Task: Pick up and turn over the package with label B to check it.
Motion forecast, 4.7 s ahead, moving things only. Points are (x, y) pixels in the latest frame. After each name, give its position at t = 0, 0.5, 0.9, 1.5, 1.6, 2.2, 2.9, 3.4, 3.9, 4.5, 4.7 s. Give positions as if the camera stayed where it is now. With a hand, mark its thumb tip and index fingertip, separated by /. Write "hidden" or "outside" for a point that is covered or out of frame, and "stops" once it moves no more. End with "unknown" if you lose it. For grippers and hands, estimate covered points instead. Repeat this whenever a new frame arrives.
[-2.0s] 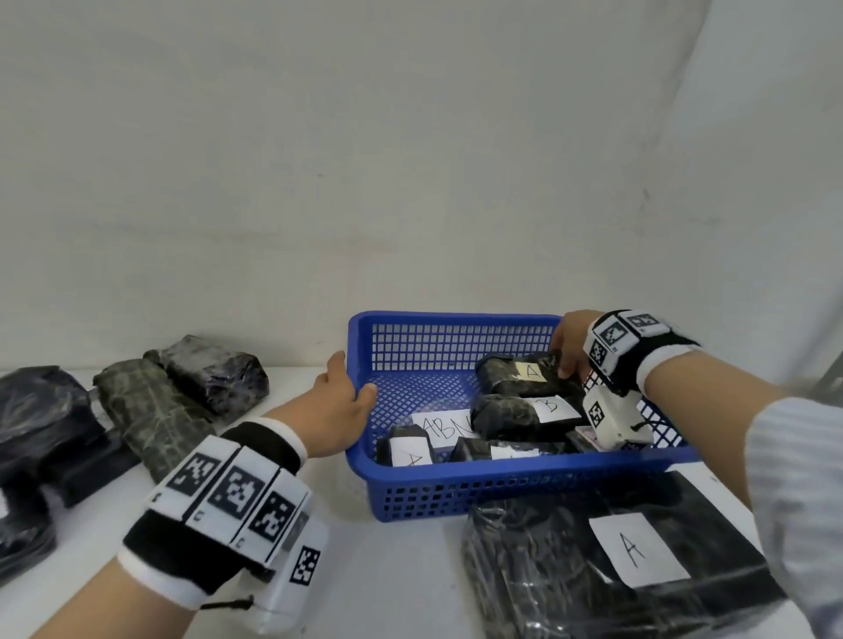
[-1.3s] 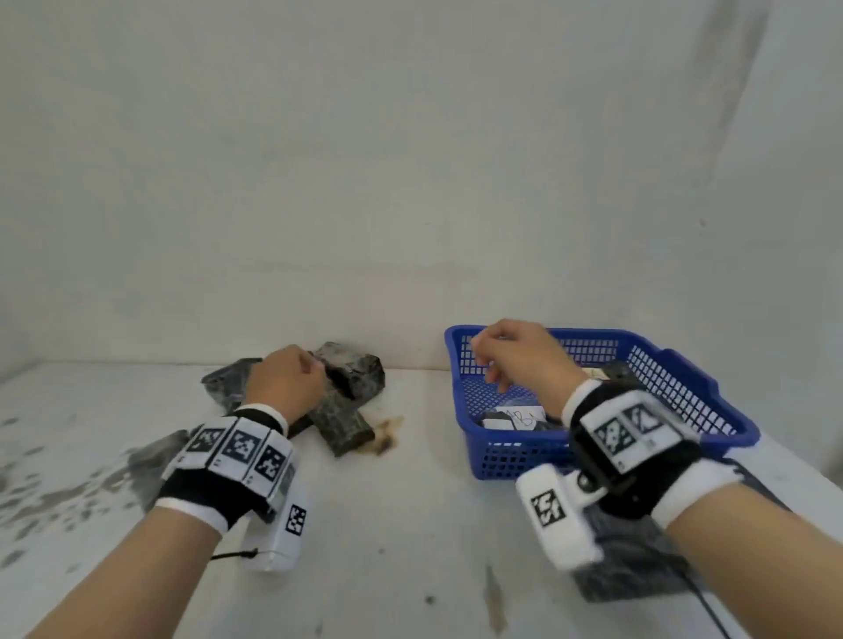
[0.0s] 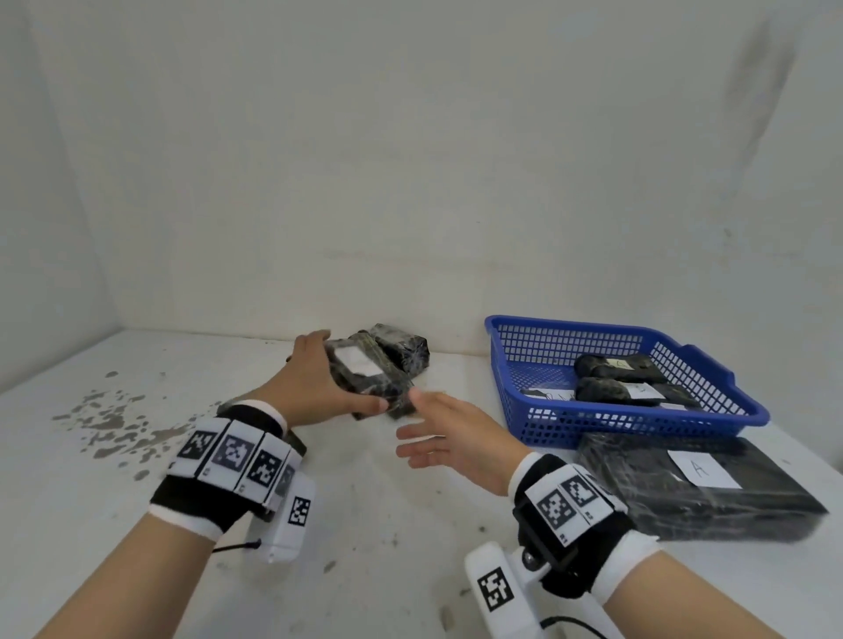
slim black wrapped package with small B label: (365, 374) (483, 378) (508, 386) (514, 392) (515, 392) (510, 394) (517, 409) (499, 391) (508, 402) (504, 391) (497, 392)
left hand: (384, 407)/(331, 337) (448, 387)/(439, 362) (467, 389)/(455, 348) (501, 405)/(474, 358) (503, 406)/(474, 358) (466, 371)/(471, 361) (494, 385)/(481, 380) (460, 364)/(474, 372) (489, 385)/(483, 384) (488, 396)/(457, 344) (472, 386)/(454, 345)
right hand: (406, 392)/(400, 403) (530, 374)/(516, 346) (555, 407)/(543, 347) (524, 407)/(548, 344) (523, 403)/(548, 344) (551, 375)/(545, 351) (527, 399)/(554, 355) (551, 379)/(531, 362) (528, 392)/(529, 383) (522, 400)/(553, 339) (530, 391)/(538, 347)

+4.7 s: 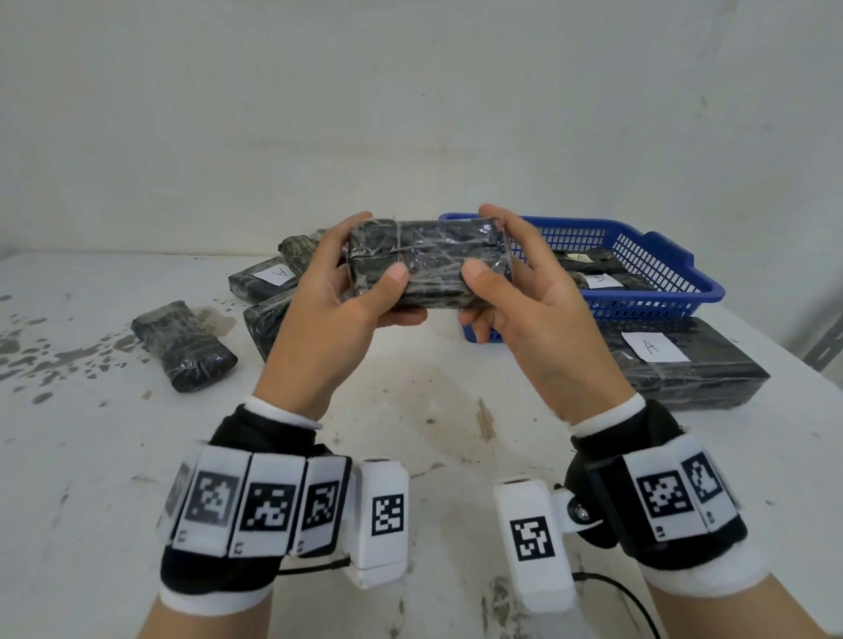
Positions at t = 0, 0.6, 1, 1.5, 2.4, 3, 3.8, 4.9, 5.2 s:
slim black wrapped package with small B label: (429, 262) (440, 282) (433, 276) (433, 262) (436, 273) (438, 260) (428, 287) (420, 272) (434, 280)
left hand: (398, 256)/(380, 214) (414, 263)/(403, 237) (412, 259)/(401, 243) (394, 241)/(397, 240) (417, 279)/(386, 231) (415, 267)/(391, 228) (396, 243)/(401, 260) (418, 278)/(402, 225) (420, 255)/(431, 231)
right hand: (466, 257)/(477, 209) (469, 252)/(486, 245) (436, 292)/(477, 237) (487, 234)/(474, 226) (447, 273)/(489, 218) (453, 267)/(490, 213) (475, 248)/(488, 252) (456, 259)/(441, 231) (457, 266)/(445, 253)

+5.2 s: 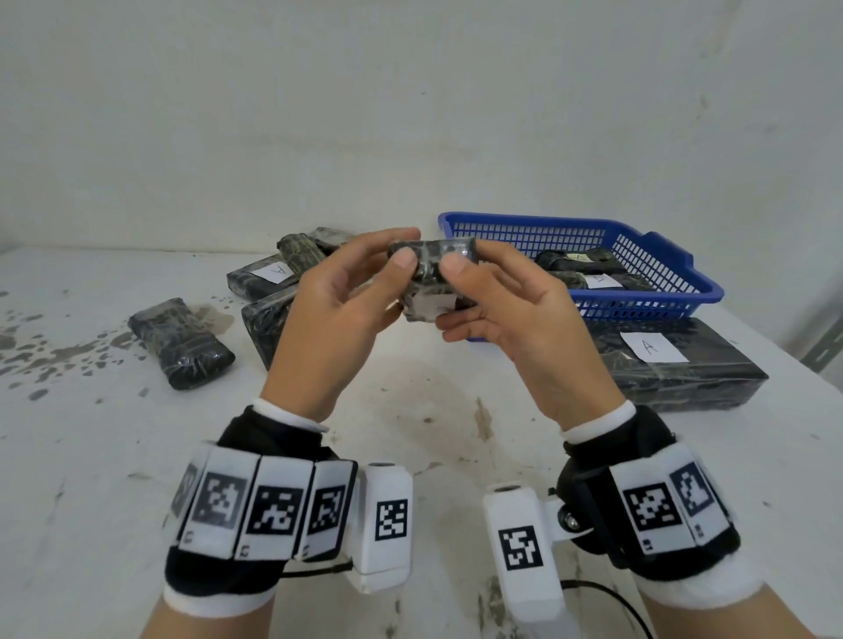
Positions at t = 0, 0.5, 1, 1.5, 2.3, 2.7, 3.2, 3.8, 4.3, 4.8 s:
slim black wrapped package with small B label: (432, 278) (428, 290) (426, 269) (433, 276) (427, 293) (427, 283) (434, 275) (429, 267) (436, 287) (432, 301)
left hand: (418, 253)/(429, 229) (411, 245)/(434, 261) (414, 275)/(398, 231) (417, 272)/(410, 235) (416, 254)/(406, 231) (420, 255)/(412, 232) (414, 264)/(421, 251) (421, 279)/(394, 235) (436, 275)/(413, 226) (411, 260)/(403, 243)
right hand: (455, 264)/(443, 251) (443, 273)/(438, 267) (431, 304)/(463, 229) (443, 273)/(441, 242) (447, 263)/(437, 238) (451, 263)/(439, 242) (443, 267)/(435, 253) (438, 294)/(495, 189) (442, 278)/(455, 225) (451, 263)/(443, 232)

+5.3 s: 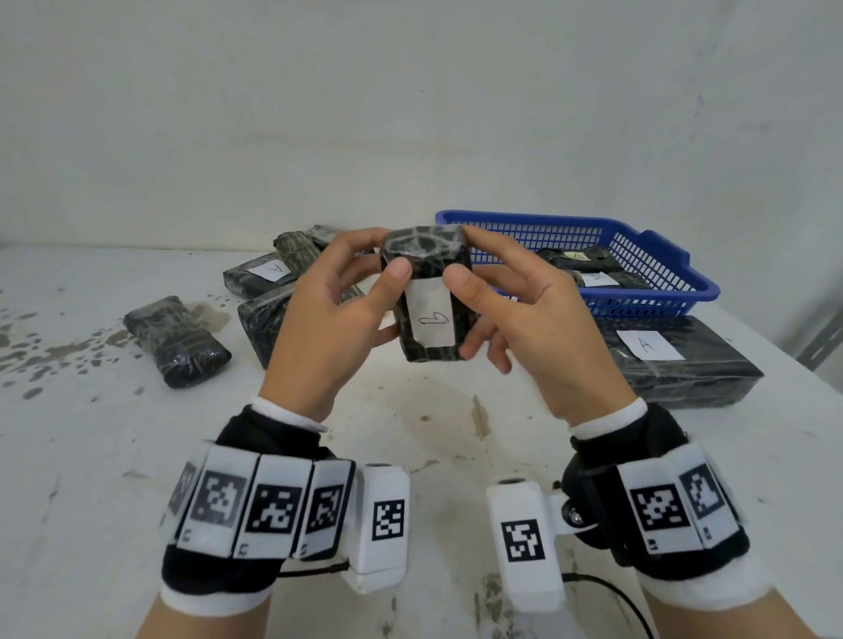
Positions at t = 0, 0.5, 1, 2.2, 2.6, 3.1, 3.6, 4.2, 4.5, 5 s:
slim black wrapped package with small B label: (428, 292) (429, 290) (438, 255) (412, 282) (414, 277) (444, 246) (499, 355) (528, 368) (530, 371) (512, 373)
squarish black wrapped package with large B label: (262, 325) (262, 325) (262, 325) (262, 325) (262, 325) (262, 325) (262, 325) (262, 325) (262, 325) (289, 316)
left hand: (407, 257)/(402, 233) (404, 252)/(421, 241) (440, 288)/(401, 209) (368, 235)/(371, 231) (378, 241)/(384, 244) (427, 263)/(372, 230) (475, 327)/(466, 339) (502, 338)/(478, 348) (506, 347)/(477, 350) (316, 305)/(290, 281)
right hand: (452, 270)/(451, 228) (451, 263)/(440, 261) (509, 221)/(470, 231) (456, 262)/(466, 249) (463, 255)/(459, 232) (498, 235)/(495, 236) (586, 311)/(566, 315) (585, 352)/(578, 337) (589, 359)/(576, 338) (557, 307)/(538, 298)

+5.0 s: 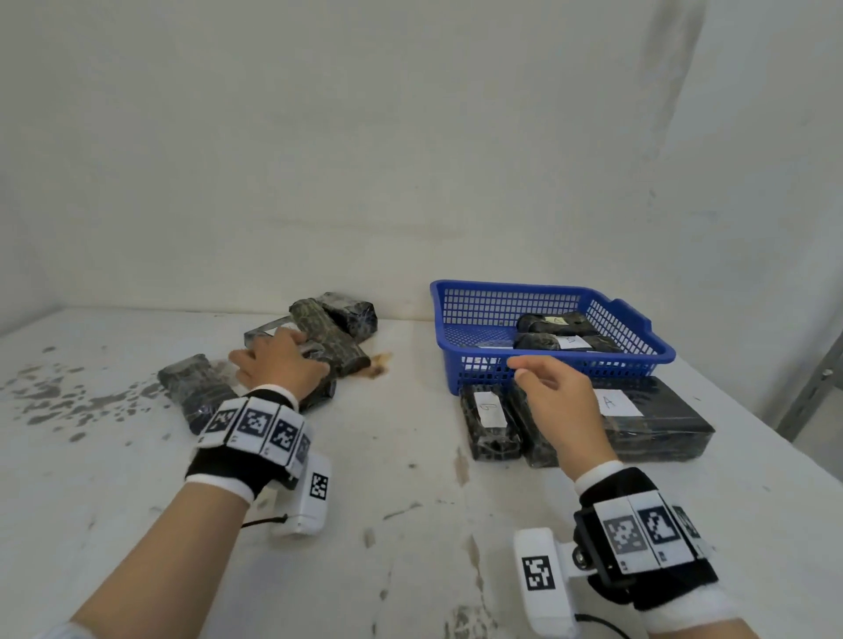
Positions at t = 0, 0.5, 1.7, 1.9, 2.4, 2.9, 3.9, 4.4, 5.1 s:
squarish black wrapped package with large B label: (300, 375) (297, 366) (390, 354) (376, 362) (348, 378) (347, 379) (334, 385) (349, 386) (330, 399)
left hand: (322, 364)/(301, 343) (319, 373)/(302, 342) (400, 346)/(389, 301) (410, 348)/(383, 290) (408, 352)/(385, 286) (393, 336)/(382, 283) (403, 333)/(397, 302) (404, 335)/(397, 310) (410, 331)/(394, 319)
right hand: (523, 368)/(507, 360) (458, 355)/(446, 350) (455, 348)/(469, 307) (446, 356)/(462, 304) (433, 357)/(464, 303) (445, 341)/(463, 304) (451, 331)/(449, 307) (446, 338)/(450, 312) (438, 341)/(441, 328)

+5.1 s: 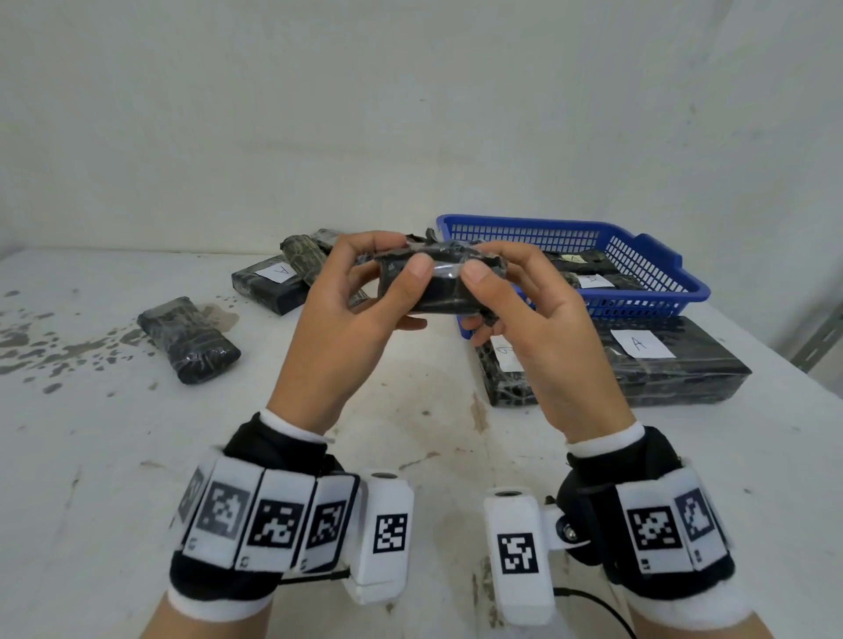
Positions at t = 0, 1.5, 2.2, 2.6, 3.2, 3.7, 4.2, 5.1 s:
squarish black wrapped package with large B label: (441, 279) (441, 296) (438, 276) (442, 296) (433, 267) (439, 285) (439, 301) (431, 283)
left hand: (435, 256)/(411, 244) (418, 263)/(408, 240) (418, 267)/(421, 248) (450, 273)/(438, 267) (417, 274)/(392, 220) (418, 274)/(405, 222) (424, 267)/(412, 233) (413, 260)/(420, 261)
right hand: (470, 269)/(467, 256) (476, 275)/(472, 250) (483, 266)/(472, 234) (477, 271)/(473, 264) (463, 278)/(484, 224) (457, 294)/(481, 230) (470, 278)/(480, 255) (474, 272)/(474, 264)

